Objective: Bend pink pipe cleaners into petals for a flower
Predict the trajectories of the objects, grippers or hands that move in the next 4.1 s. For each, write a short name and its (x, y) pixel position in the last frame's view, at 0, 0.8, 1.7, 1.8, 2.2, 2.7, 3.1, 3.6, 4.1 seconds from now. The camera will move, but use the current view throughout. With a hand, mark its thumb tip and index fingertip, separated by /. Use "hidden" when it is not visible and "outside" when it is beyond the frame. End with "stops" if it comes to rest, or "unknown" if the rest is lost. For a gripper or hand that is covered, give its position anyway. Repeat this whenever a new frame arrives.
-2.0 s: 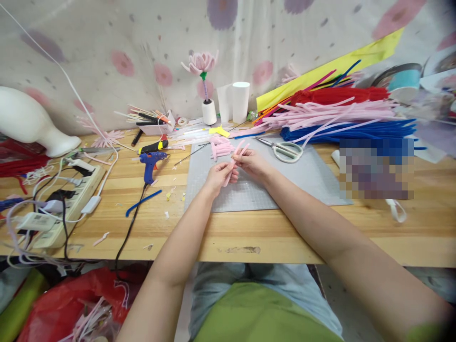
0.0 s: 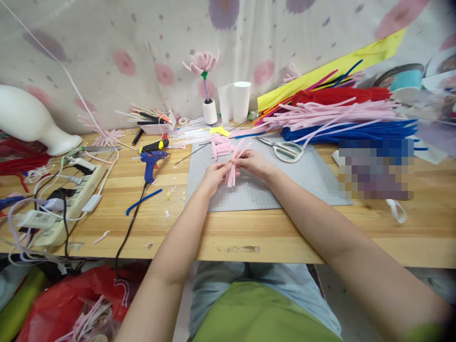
pink pipe cleaner petal bundle: (233, 164) (225, 166) (216, 161) (216, 160) (215, 161) (215, 162) (215, 162) (225, 167) (232, 166)
left hand: (235, 162)/(235, 165) (226, 158)/(226, 159) (216, 155)/(217, 156) (216, 155)/(217, 157) (213, 156)/(214, 157) (212, 157)/(212, 158) (210, 156)/(210, 157) (227, 164)/(228, 165) (233, 164)/(234, 167)
right hand: (231, 161)/(232, 162) (223, 166)/(230, 171) (219, 167)/(222, 172) (219, 168)/(223, 173) (218, 174)/(224, 176) (224, 175)/(227, 176) (220, 176)/(225, 178) (231, 158)/(229, 162) (228, 157)/(234, 162)

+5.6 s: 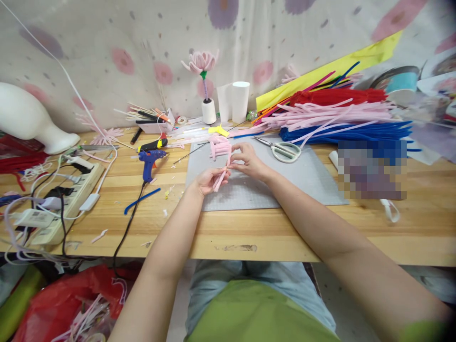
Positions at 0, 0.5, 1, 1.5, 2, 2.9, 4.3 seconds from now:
pink pipe cleaner petal bundle: (224, 171) (224, 170) (230, 160) (231, 159) (228, 166) (229, 160) (223, 166)
left hand: (226, 170)/(229, 168) (226, 166)/(229, 166) (232, 157)/(234, 156) (233, 159)/(233, 162) (229, 162)/(230, 163) (231, 161)/(231, 164) (221, 154)/(228, 155)
right hand: (226, 166)/(228, 166) (229, 163)/(228, 163) (233, 152)/(236, 156) (234, 157)/(235, 159) (243, 146)/(238, 146) (230, 157)/(233, 159) (221, 170)/(224, 171)

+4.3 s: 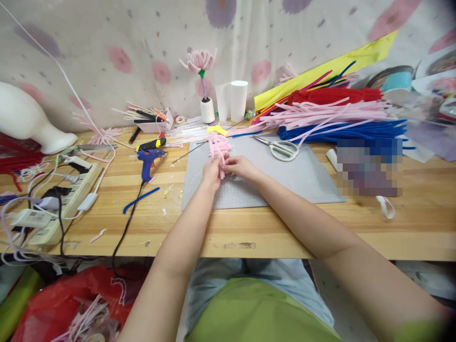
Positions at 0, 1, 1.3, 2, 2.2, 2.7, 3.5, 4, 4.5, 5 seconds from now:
pink pipe cleaner petal bundle: (222, 165) (216, 159) (213, 161) (221, 160) (222, 163) (225, 165) (234, 171) (236, 169) (236, 169) (235, 163)
left hand: (219, 153)/(226, 154) (211, 153)/(214, 152) (209, 152)/(212, 153) (220, 151)/(221, 154) (223, 155)/(224, 155) (225, 154)/(226, 151) (227, 162)/(231, 163) (233, 165)/(234, 167) (238, 160)/(239, 166) (240, 165)/(242, 165)
right hand: (220, 168)/(223, 170) (219, 160)/(230, 166) (216, 166)/(224, 169) (220, 168)/(223, 172) (220, 168)/(226, 171) (225, 162)/(229, 165) (231, 164)/(235, 166) (231, 156)/(236, 157) stops

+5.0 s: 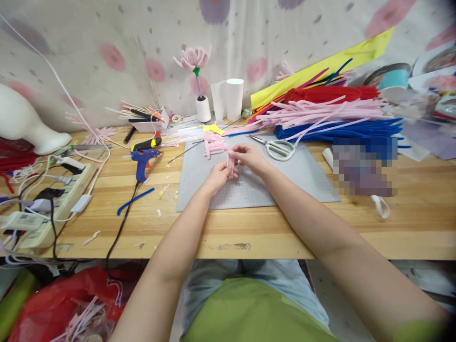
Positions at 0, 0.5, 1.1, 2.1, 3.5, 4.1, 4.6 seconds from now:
left hand: (236, 165)/(238, 165) (236, 162)/(236, 165) (232, 160)/(231, 160) (239, 166)/(239, 170) (229, 159)/(232, 162) (231, 167)/(235, 170) (235, 165)/(238, 167)

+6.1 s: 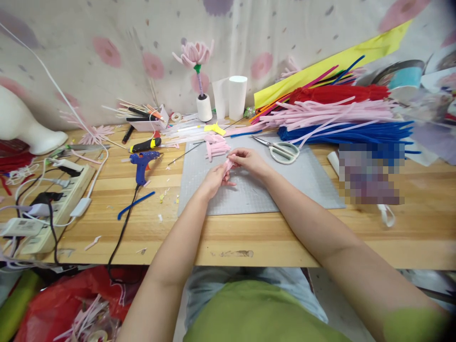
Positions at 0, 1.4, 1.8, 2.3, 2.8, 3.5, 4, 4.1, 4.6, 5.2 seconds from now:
pink pipe cleaner petal bundle: (229, 166) (230, 168) (227, 169) (226, 156) (216, 156) (222, 156) (227, 158) stops
left hand: (230, 161)/(232, 169) (235, 169)/(234, 174) (236, 170)/(234, 173) (230, 164)/(231, 166) (220, 158)/(224, 158) (228, 160)/(228, 163) (232, 163)/(232, 168) (232, 164)/(232, 169) (228, 162)/(230, 165) (228, 166)/(229, 169)
right hand: (228, 159)/(229, 159) (229, 163)/(229, 160) (231, 166)/(231, 167) (226, 159)/(227, 152) (223, 163)/(221, 168) (227, 161)/(230, 166) (229, 164)/(229, 162) (230, 165)/(230, 162) (227, 163)/(234, 157) (229, 165)/(226, 161)

